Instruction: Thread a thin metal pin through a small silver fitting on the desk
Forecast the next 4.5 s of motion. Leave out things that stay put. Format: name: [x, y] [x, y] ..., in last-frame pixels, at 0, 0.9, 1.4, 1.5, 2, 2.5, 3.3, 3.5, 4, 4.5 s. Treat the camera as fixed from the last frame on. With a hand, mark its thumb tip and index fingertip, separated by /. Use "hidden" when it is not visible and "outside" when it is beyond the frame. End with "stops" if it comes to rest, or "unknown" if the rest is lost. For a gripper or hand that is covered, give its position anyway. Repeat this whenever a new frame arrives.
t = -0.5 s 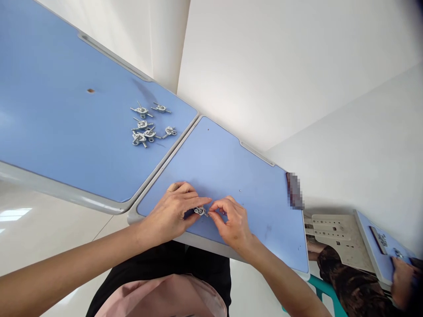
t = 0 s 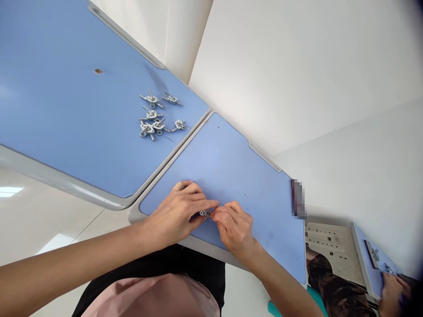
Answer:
tiny silver screw: [226, 216] [240, 204] [251, 247] [251, 247] [251, 247] [261, 264] [243, 230] hidden hidden hidden
right hand: [202, 210]/[195, 220] [235, 209]/[234, 192] [230, 218]/[225, 216] [230, 230]/[227, 229] [227, 241]/[219, 241] [222, 247]/[217, 250] [206, 218]/[201, 220] [198, 212]/[193, 215] [196, 209]/[191, 212] [199, 207]/[192, 214]

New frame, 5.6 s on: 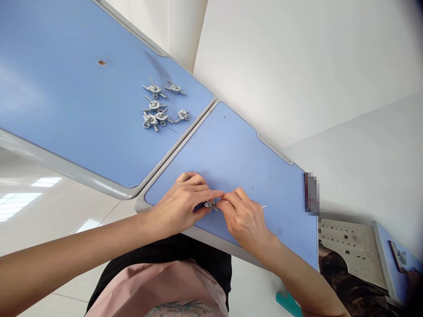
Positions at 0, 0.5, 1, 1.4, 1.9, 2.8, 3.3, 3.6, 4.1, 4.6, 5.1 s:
small red-handled screwdriver: [262, 207] hidden hidden hidden hidden [256, 218] [241, 216] [240, 210] [238, 212] [234, 209] [228, 209]
left hand: [193, 201]/[206, 194] [193, 202]/[207, 194] [194, 200]/[206, 194] [193, 203]/[206, 195] [192, 202]/[205, 196] [192, 203]/[206, 196] [191, 203]/[207, 196] [192, 203]/[205, 196] [192, 203]/[205, 196] [193, 203]/[205, 197] [193, 202]/[197, 204]
right hand: [211, 199]/[204, 208] [201, 201]/[197, 206] [205, 204]/[195, 206] [203, 203]/[198, 208] [205, 204]/[196, 207] [238, 203]/[231, 205] [221, 212]/[211, 208] [220, 210]/[215, 212] [220, 211]/[214, 213] [209, 207]/[214, 207] [214, 210]/[213, 207]

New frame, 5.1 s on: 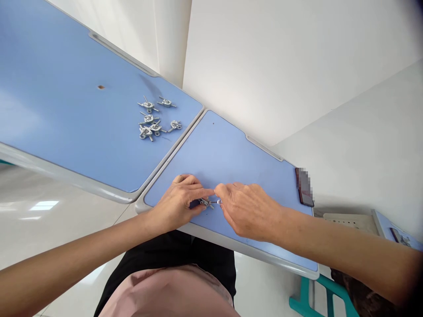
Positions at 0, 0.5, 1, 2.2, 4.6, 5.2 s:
left hand: [187, 200]/[192, 201] [187, 200]/[197, 196] [186, 201]/[197, 194] [186, 200]/[197, 196] [187, 201]/[196, 194] [185, 199]/[189, 201]
right hand: [206, 204]/[205, 201] [198, 203]/[214, 201] [204, 202]/[214, 197] [201, 206]/[207, 197] unknown

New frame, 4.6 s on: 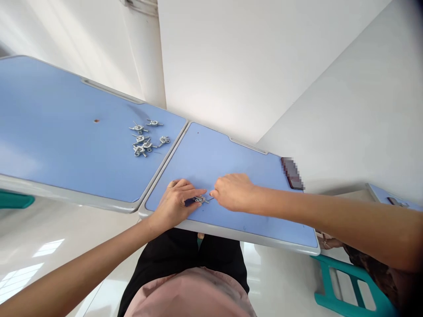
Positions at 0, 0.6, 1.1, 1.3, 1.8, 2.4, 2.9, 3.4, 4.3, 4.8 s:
small red-handled screwdriver: hidden [212, 193] [212, 197] [212, 197] [211, 194] [212, 196] [210, 202] [207, 202] [207, 199] [207, 193]
left hand: [181, 199]/[188, 191] [179, 196]/[184, 198] [180, 195]/[184, 196] [181, 195]/[185, 196] [182, 189]/[182, 195] [174, 195]/[175, 193] [182, 197]/[183, 192] [177, 193]/[181, 197] stops

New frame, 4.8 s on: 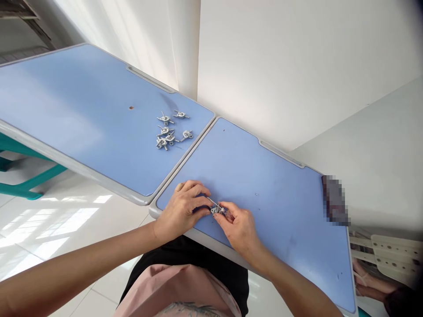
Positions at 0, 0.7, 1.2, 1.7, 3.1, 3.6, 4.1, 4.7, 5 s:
small silver metal fitting: [217, 210] [222, 203] [218, 207] [217, 204] [216, 206] [211, 206] [210, 207] [205, 207] [203, 207]
small red-handled screwdriver: [223, 210] [249, 198] [230, 209] [236, 208] [229, 211] [225, 212] [223, 212] [218, 212] [214, 222]
left hand: [191, 204]/[192, 205] [201, 205]/[200, 195] [197, 205]/[204, 196] [201, 201]/[204, 196] [194, 199]/[199, 199] [194, 204]/[199, 194] [191, 204]/[195, 196] [189, 200]/[193, 202] [189, 201]/[195, 184]
right hand: [198, 211]/[198, 206] [221, 197]/[212, 197] [208, 204]/[209, 214] [213, 203]/[213, 207] [205, 205]/[209, 209] [201, 204]/[204, 207] [198, 205]/[200, 207] [191, 209]/[194, 211] [191, 215]/[192, 212]

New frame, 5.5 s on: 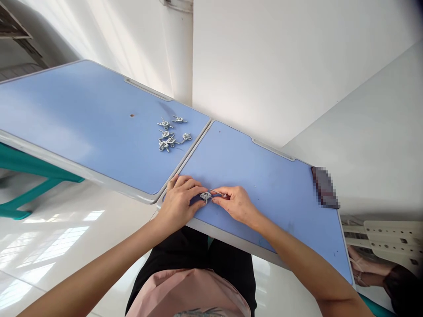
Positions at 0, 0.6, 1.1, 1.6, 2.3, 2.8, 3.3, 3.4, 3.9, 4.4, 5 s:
small silver metal fitting: [206, 195] [216, 215] [214, 202] [215, 202] [214, 201] [214, 203] [212, 199] [213, 198] [213, 199] [209, 197] [203, 202]
small red-handled screwdriver: [223, 195] [218, 190] [232, 198] [227, 202] [227, 203] [229, 202] [223, 198] [224, 196] [225, 196] [225, 195] [275, 197]
left hand: [187, 196]/[189, 191] [193, 202]/[196, 205] [194, 204]/[201, 194] [197, 198]/[199, 199] [193, 197]/[199, 195] [193, 200]/[197, 195] [191, 197]/[197, 180] [191, 196]/[197, 181] [190, 198]/[199, 186] [189, 196]/[195, 188] [187, 200]/[193, 187]
right hand: [195, 197]/[191, 195] [194, 189]/[192, 194] [206, 198]/[202, 194] [203, 201]/[204, 208] [202, 203]/[202, 206] [203, 202]/[201, 204] [195, 198]/[192, 196] [195, 198]/[194, 197] [195, 197]/[195, 199] [201, 195]/[198, 194] [247, 193]/[244, 192]

